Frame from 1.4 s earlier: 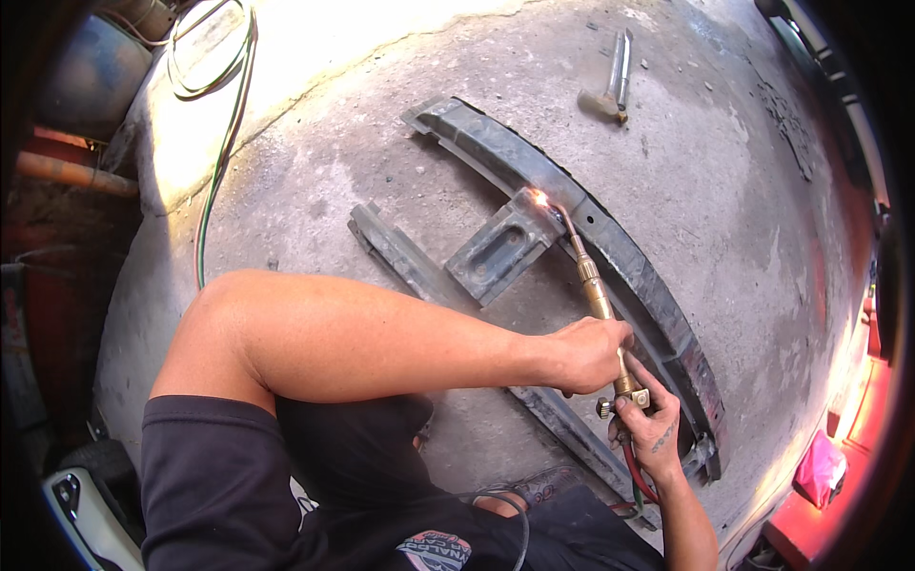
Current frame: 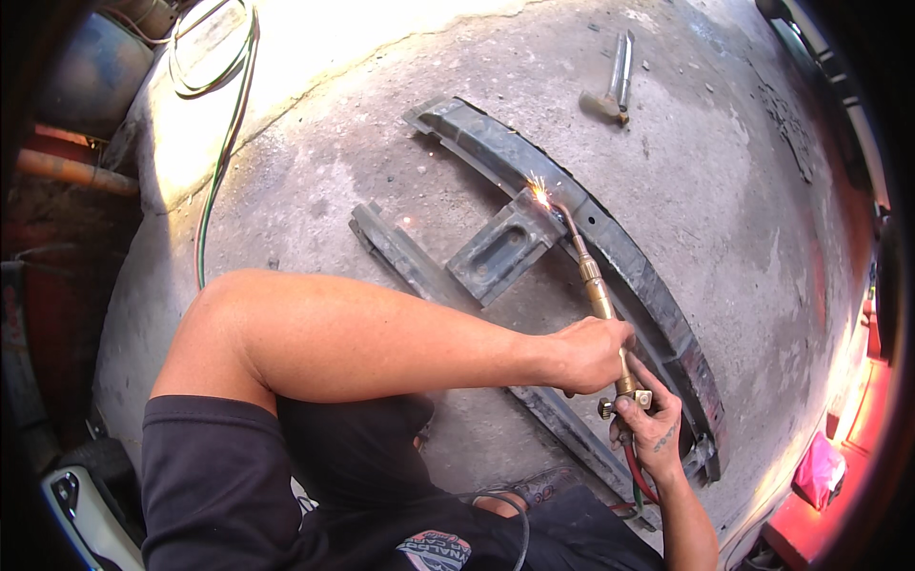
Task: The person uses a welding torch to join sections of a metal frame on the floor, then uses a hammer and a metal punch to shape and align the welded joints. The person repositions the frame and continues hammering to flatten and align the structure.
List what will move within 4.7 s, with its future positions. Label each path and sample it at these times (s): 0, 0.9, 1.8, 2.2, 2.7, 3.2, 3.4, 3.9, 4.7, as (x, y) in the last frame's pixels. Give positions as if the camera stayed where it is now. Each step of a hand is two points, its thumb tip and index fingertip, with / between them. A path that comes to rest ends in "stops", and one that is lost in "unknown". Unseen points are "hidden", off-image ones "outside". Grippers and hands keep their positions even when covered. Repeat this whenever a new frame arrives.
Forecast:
brass gas welding torch: (602, 304) (603, 304) (599, 303) (614, 305) (694, 444) (662, 497) (653, 494) (651, 492) (773, 438)
red lighter with black top: hidden hidden hidden hidden (678, 348) (677, 379) (681, 382) (684, 388) hidden
left hand: (613, 358)/(618, 347) (613, 357)/(618, 346) (612, 356)/(616, 345) (624, 354)/(629, 340) (714, 375)/(717, 354) (704, 405)/(704, 389) (706, 409)/(705, 392) (709, 416)/(709, 398) (609, 518)/(600, 503)
right hand: (616, 403)/(625, 362) (616, 403)/(626, 359) (618, 401)/(624, 358) (626, 402)/(634, 359) (695, 537)/(711, 492) (657, 557)/(672, 528) (648, 555)/(665, 525) (645, 549)/(660, 521) (747, 526)/(756, 474)

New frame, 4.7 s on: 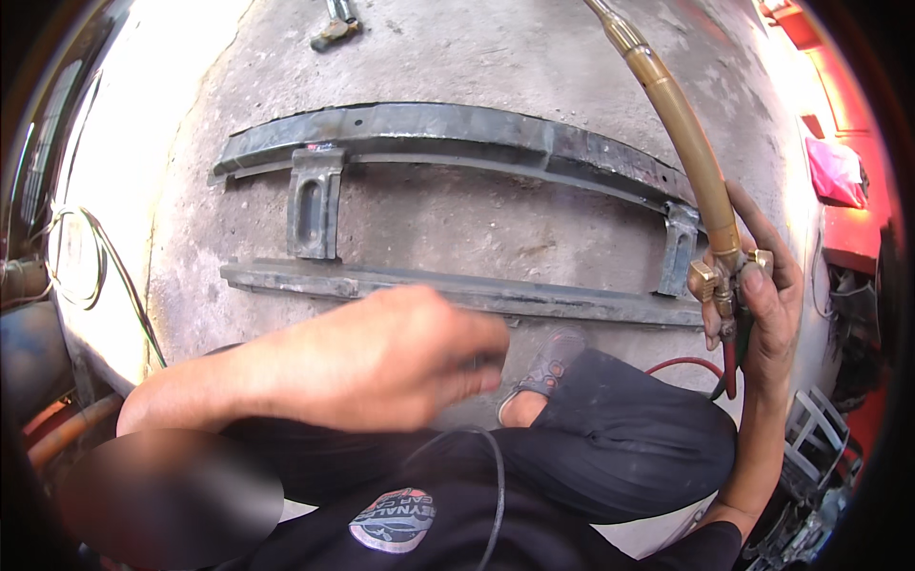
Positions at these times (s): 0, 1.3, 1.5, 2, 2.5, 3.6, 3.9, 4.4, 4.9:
brass gas welding torch: (683, 128) (611, 108) (747, 141) hidden hidden hidden hidden hidden hidden
left hand: (482, 375)/(467, 363) (480, 287)/(479, 279) (447, 389)/(442, 370) outside outside unknown
right hand: (750, 264)/(722, 191) (677, 162)/(662, 140) (827, 231)/(797, 201) unknown

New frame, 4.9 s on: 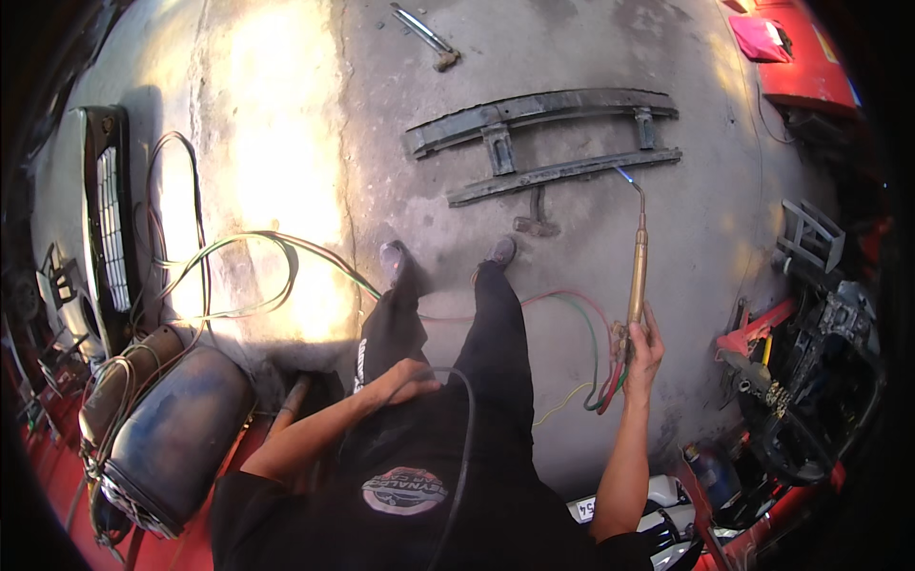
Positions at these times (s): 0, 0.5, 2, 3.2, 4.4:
brass gas welding torch: (638, 278) (564, 196) (493, 152) stops
left hand: (437, 388)/(433, 387) (504, 342)/(502, 344) (495, 145)/(509, 155) stops
right hand: (633, 321)/(642, 305) (573, 235)/(579, 218) (495, 172)/(505, 157) stops

